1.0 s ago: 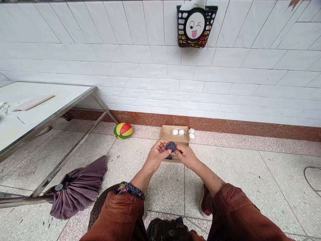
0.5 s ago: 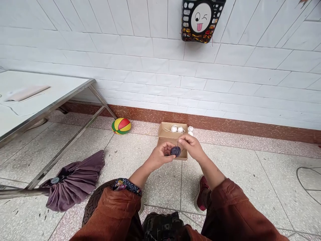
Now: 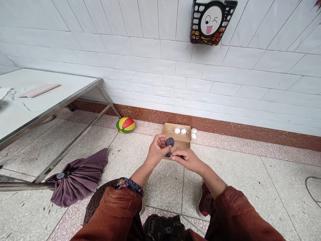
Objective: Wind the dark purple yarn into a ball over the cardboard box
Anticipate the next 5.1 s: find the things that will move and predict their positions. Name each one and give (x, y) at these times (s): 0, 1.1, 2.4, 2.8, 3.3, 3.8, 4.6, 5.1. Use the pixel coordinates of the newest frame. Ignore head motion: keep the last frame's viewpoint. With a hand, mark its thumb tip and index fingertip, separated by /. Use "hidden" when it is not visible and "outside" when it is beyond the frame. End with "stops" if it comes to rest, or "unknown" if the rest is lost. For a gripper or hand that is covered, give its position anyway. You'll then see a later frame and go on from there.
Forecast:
dark purple yarn ball: (170, 143) (178, 152) (168, 143) (174, 153) (164, 144) (173, 153) (171, 151) (171, 146)
left hand: (172, 147)/(166, 137) (179, 158)/(175, 144) (170, 147)/(164, 138) (173, 160)/(172, 145) (165, 149)/(160, 138) (173, 159)/(171, 145) (171, 158)/(170, 142) (171, 153)/(170, 143)
right hand: (171, 157)/(171, 161) (183, 139)/(181, 143) (169, 155)/(168, 159) (176, 143)/(175, 146) (166, 152)/(167, 156) (175, 144)/(173, 147) (173, 144)/(172, 148) (169, 150)/(168, 145)

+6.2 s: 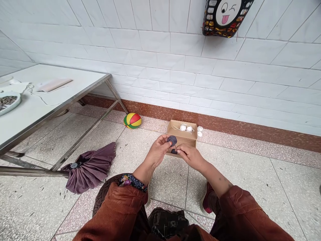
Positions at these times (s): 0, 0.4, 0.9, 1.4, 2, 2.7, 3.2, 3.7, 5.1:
dark purple yarn ball: (172, 141) (181, 152) (176, 145) (175, 144) (180, 146) (173, 143) (180, 146) (182, 150) (180, 151)
left hand: (173, 143)/(171, 138) (182, 155)/(180, 146) (179, 151)/(174, 142) (179, 149)/(173, 141) (182, 151)/(177, 140) (176, 148)/(170, 136) (180, 150)/(176, 138) (182, 156)/(179, 141) (181, 156)/(179, 142)
right hand: (178, 150)/(175, 151) (183, 144)/(182, 146) (180, 149)/(177, 151) (178, 158)/(176, 160) (181, 154)/(179, 157) (175, 155)/(172, 156) (182, 144)/(180, 146) (183, 141)/(182, 145) (181, 145)/(180, 147)

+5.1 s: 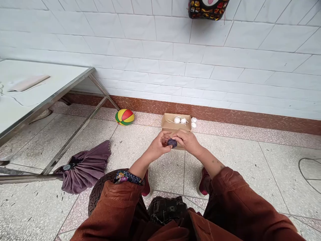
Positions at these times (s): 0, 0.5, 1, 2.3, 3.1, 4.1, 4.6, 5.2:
dark purple yarn ball: (172, 143) (166, 134) (174, 141) (166, 136) (164, 133) (171, 137) (168, 135) (175, 142)
left hand: (173, 148)/(171, 134) (168, 137)/(162, 128) (173, 144)/(172, 131) (168, 139)/(163, 128) (167, 135)/(163, 129) (171, 141)/(173, 132) (172, 139)/(170, 131) (176, 144)/(176, 138)
right hand: (173, 137)/(172, 139) (168, 148)/(167, 149) (175, 133)/(174, 136) (170, 145)/(171, 149) (170, 144)/(169, 147) (176, 137)/(174, 140) (174, 143)/(175, 146) (176, 136)/(175, 139)

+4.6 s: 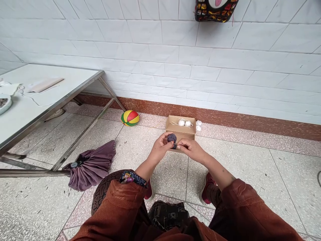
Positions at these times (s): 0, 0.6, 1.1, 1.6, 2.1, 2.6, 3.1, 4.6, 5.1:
dark purple yarn ball: (172, 139) (179, 146) (178, 145) (173, 139) (180, 148) (168, 136) (180, 147) (173, 145) (166, 138)
left hand: (175, 143)/(173, 134) (179, 148)/(179, 142) (176, 148)/(177, 138) (173, 141)/(171, 136) (181, 154)/(179, 145) (169, 140)/(164, 133) (180, 153)/(178, 143) (174, 150)/(171, 140) (167, 141)/(162, 132)
right hand: (177, 147)/(178, 149) (179, 140)/(179, 143) (178, 138)/(179, 141) (177, 145)/(177, 147) (179, 141)/(180, 144) (171, 150)/(170, 153) (182, 136)/(180, 140) (177, 142)/(176, 145) (171, 150)/(171, 153)

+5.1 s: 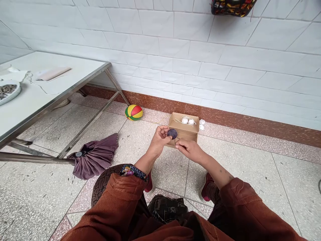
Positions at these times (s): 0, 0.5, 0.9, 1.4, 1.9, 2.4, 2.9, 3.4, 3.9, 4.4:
dark purple yarn ball: (172, 134) (179, 140) (173, 140) (168, 136) (170, 135) (173, 137) (178, 142) (177, 142) (173, 138) (181, 143)
left hand: (173, 137)/(168, 128) (179, 145)/(175, 132) (175, 146)/(171, 132) (171, 142)/(164, 129) (172, 141)/(166, 128) (174, 143)/(174, 131) (177, 149)/(181, 137) (178, 149)/(180, 133) (177, 145)/(177, 132) (183, 146)/(182, 131)
right hand: (176, 146)/(176, 149) (182, 136)/(181, 139) (174, 139)/(173, 141) (170, 143)/(170, 145) (173, 146)/(171, 148) (178, 139)/(178, 142) (178, 138)/(177, 140) (177, 134)/(178, 137) (174, 143)/(176, 145) (181, 137)/(182, 140)

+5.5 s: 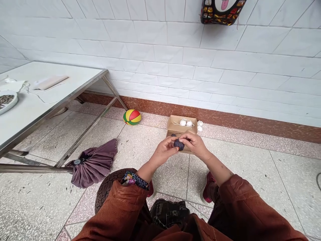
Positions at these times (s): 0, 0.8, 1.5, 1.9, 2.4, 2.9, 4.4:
dark purple yarn ball: (179, 145) (174, 141) (170, 138) (177, 144) (171, 140) stops
left hand: (180, 149)/(181, 140) (176, 147)/(172, 135) (172, 143)/(166, 130) (177, 149)/(173, 131) (174, 146)/(169, 131) (172, 143)/(166, 128) (173, 144)/(171, 131)
right hand: (180, 138)/(180, 141) (179, 143)/(177, 144) (175, 149)/(174, 151) (177, 138)/(176, 141) (175, 148)/(175, 150) (173, 145)/(174, 149) (175, 145)/(175, 148)

